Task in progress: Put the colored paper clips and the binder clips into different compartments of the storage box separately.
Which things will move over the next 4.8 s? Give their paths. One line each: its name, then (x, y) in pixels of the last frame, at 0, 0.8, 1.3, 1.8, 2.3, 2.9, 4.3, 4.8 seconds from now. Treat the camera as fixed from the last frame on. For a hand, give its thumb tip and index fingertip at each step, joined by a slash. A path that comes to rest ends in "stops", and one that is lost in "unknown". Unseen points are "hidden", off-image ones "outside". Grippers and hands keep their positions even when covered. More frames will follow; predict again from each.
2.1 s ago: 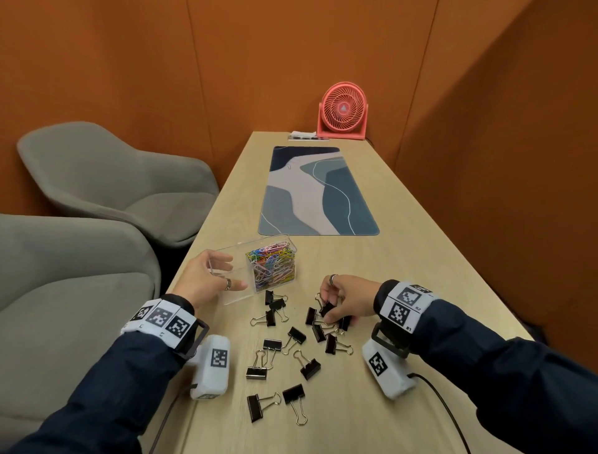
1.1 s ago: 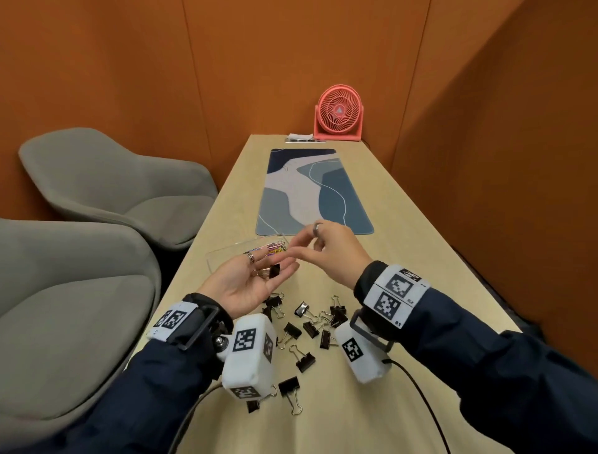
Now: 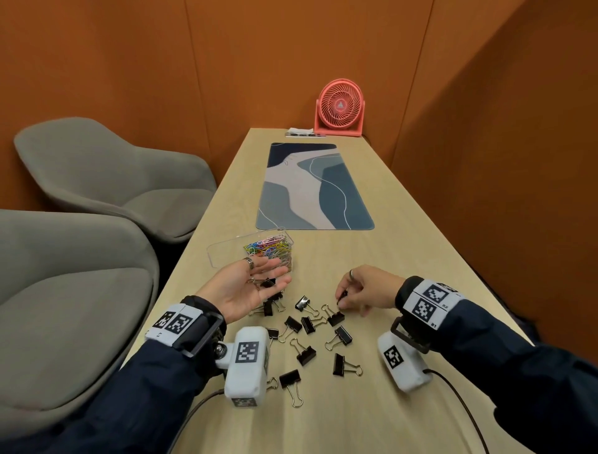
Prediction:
black binder clip: (276, 296) (276, 296) (276, 296) (276, 296) (276, 296) (276, 296) (276, 296) (293, 298)
black binder clip: (268, 283) (268, 282) (263, 282) (241, 273) (220, 252) hidden hidden hidden
black binder clip: (343, 296) (272, 277) (267, 277) (243, 271) (222, 251) hidden hidden hidden
black binder clip: (335, 319) (335, 319) (294, 276) (244, 267) (222, 248) hidden hidden hidden
left hand: (269, 260)/(284, 265) (267, 259)/(283, 266) (261, 255)/(275, 264) (243, 253)/(256, 253) (226, 247)/(233, 249) (231, 257)/(234, 253) (267, 274)/(264, 271) (276, 321)/(276, 296)
right hand: (337, 305)/(337, 300) (326, 323)/(330, 306) (289, 284)/(290, 269) (261, 234)/(263, 225) (273, 261)/(261, 228) (274, 262)/(263, 229) (281, 282)/(275, 274) (295, 306)/(286, 296)

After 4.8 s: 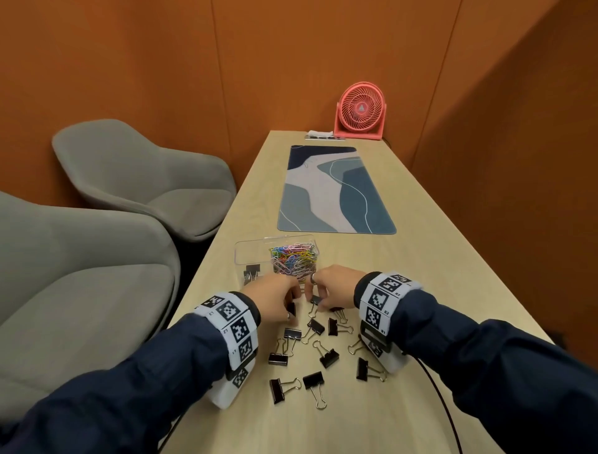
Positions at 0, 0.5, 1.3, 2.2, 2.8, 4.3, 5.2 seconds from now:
black binder clip: (332, 305) (332, 305) hidden hidden (343, 311) (263, 236) hidden
black binder clip: (291, 308) (284, 278) (258, 283) (273, 289) (272, 290) hidden hidden
black binder clip: (291, 291) (291, 291) (293, 292) (271, 282) (276, 285) hidden hidden
black binder clip: (315, 301) (318, 275) (260, 278) (278, 290) (269, 285) hidden hidden
left hand: (298, 322)/(299, 298) (281, 269)/(292, 273) (259, 258)/(277, 281) (272, 261)/(289, 269) (278, 272)/(291, 279) (260, 248)/(273, 250) (267, 247)/(275, 241)
right hand: (317, 308)/(308, 298) (315, 286)/(314, 273) (295, 301)/(290, 281) (272, 278)/(271, 270) (346, 320)/(335, 308) (305, 264)/(299, 237) (304, 264)/(303, 236)

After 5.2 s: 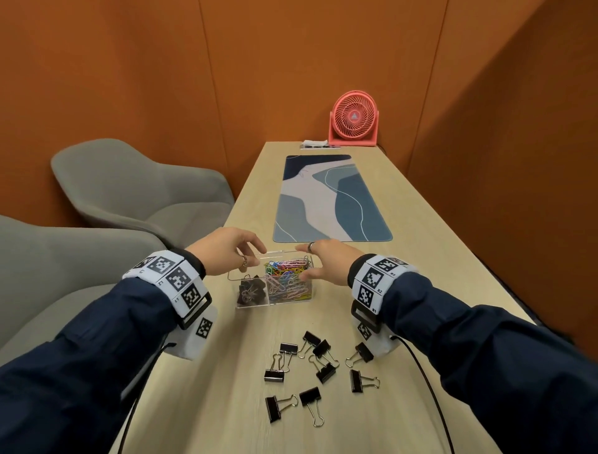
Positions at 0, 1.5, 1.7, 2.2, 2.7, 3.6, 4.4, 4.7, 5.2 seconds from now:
black binder clip: (274, 376) (266, 305) (278, 307) (256, 304) (257, 309) (241, 289) (236, 270) (237, 274) hidden
black binder clip: (289, 349) (289, 349) (289, 349) (289, 349) (294, 291) (245, 287) (244, 259) (249, 269) (250, 269)
black binder clip: (311, 339) (295, 281) (279, 302) (258, 297) (257, 303) (242, 287) hidden hidden hidden
left hand: (260, 261)/(267, 254) (270, 281)/(287, 295) (276, 271)/(299, 284) (257, 275)/(279, 294) (257, 278)/(276, 298) (250, 276)/(259, 275) (235, 263)/(246, 261) (239, 268)/(251, 270) (244, 272)/(254, 262)
right hand: (298, 277)/(296, 248) (290, 280)/(296, 275) (272, 289)/(271, 285) (303, 346)/(287, 332) (293, 300)/(296, 289) (301, 287)/(315, 278) (297, 283)/(298, 254) stops

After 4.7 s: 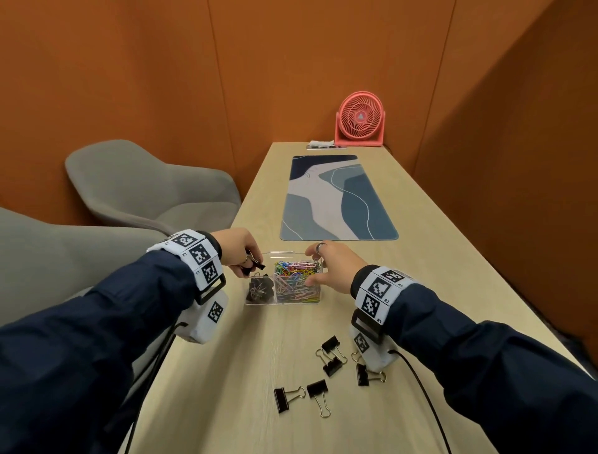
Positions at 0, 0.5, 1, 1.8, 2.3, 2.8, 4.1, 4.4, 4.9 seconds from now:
black binder clip: (280, 400) (280, 400) (280, 400) (276, 398) (281, 296) (283, 303) (299, 311) (286, 311) (282, 314)
black binder clip: (362, 375) (362, 375) (362, 375) (362, 375) (362, 375) (362, 375) (362, 375) (362, 375) (335, 316)
black binder clip: (330, 344) (330, 344) (330, 344) hidden hidden (281, 292) (296, 304) (282, 301) (279, 304)
black binder clip: hidden hidden (370, 349) (370, 349) hidden hidden (304, 310) (289, 304) (287, 308)
left hand: (248, 264)/(259, 266) (253, 268)/(263, 259) (272, 246)/(276, 243) (291, 404)/(305, 372) (285, 284)/(298, 287) (284, 269)/(311, 287) (297, 276)/(321, 291) (292, 289)/(307, 300) (283, 279)/(303, 299)
right hand: (304, 280)/(305, 253) (304, 282)/(305, 253) (310, 270)/(320, 254) (324, 343)/(325, 336) (304, 269)/(309, 268) (309, 268)/(311, 271) (296, 298)/(304, 283) (333, 334)/(344, 321) (334, 328)/(337, 313)

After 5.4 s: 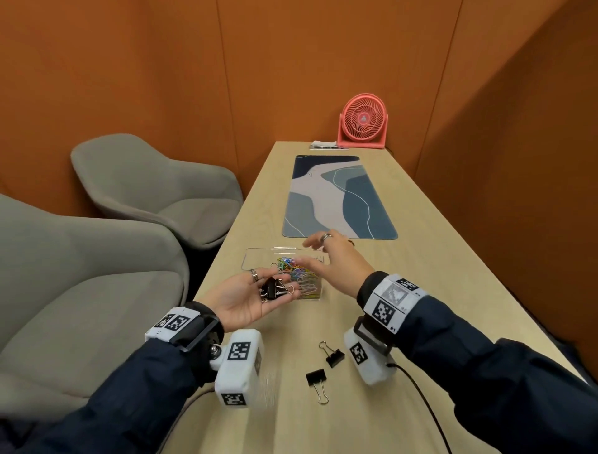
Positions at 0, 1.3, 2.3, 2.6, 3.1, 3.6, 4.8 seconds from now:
black binder clip: (316, 376) (316, 376) (316, 376) (318, 395) (311, 376) (276, 294) (247, 261)
black binder clip: (335, 358) (335, 358) (338, 349) (347, 345) (346, 343) (330, 281) hidden
left hand: (282, 271)/(294, 277) (260, 253)/(261, 259) (304, 394)/(327, 372) (301, 409)/(345, 390) (311, 392)/(319, 374) (287, 282)/(297, 284) (250, 253)/(255, 253)
right hand: (292, 259)/(300, 245) (304, 280)/(304, 249) (331, 362)/(338, 342) (343, 353)/(349, 338) (340, 352)/(348, 337) (322, 290)/(329, 278) (311, 288)/(309, 259)

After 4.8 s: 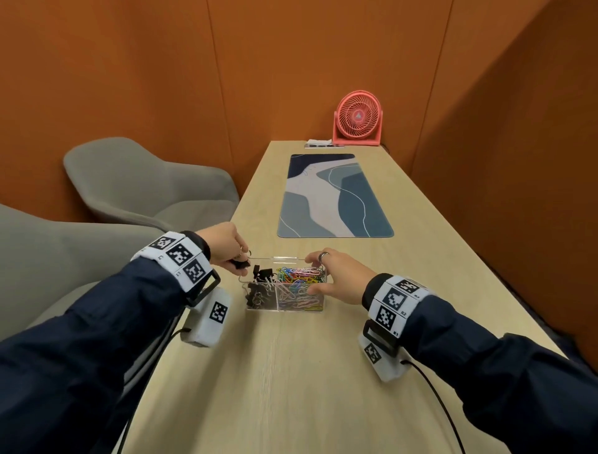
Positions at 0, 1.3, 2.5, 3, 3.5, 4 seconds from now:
clear plastic storage box: (284, 286) (284, 286) (284, 286) (286, 288) (337, 282) (359, 257)
black binder clip: (240, 264) (250, 257) (251, 271) hidden hidden hidden
left hand: (244, 255)/(249, 255) (258, 266)/(247, 253) (255, 262)/(250, 264) (258, 299)/(267, 262) (309, 287)/(309, 256) (324, 259)/(323, 232)
right hand: (306, 289)/(304, 259) (306, 290)/(305, 261) (307, 290)/(305, 262) (310, 290)/(306, 257) (365, 286)/(359, 256) (374, 261)/(375, 233)

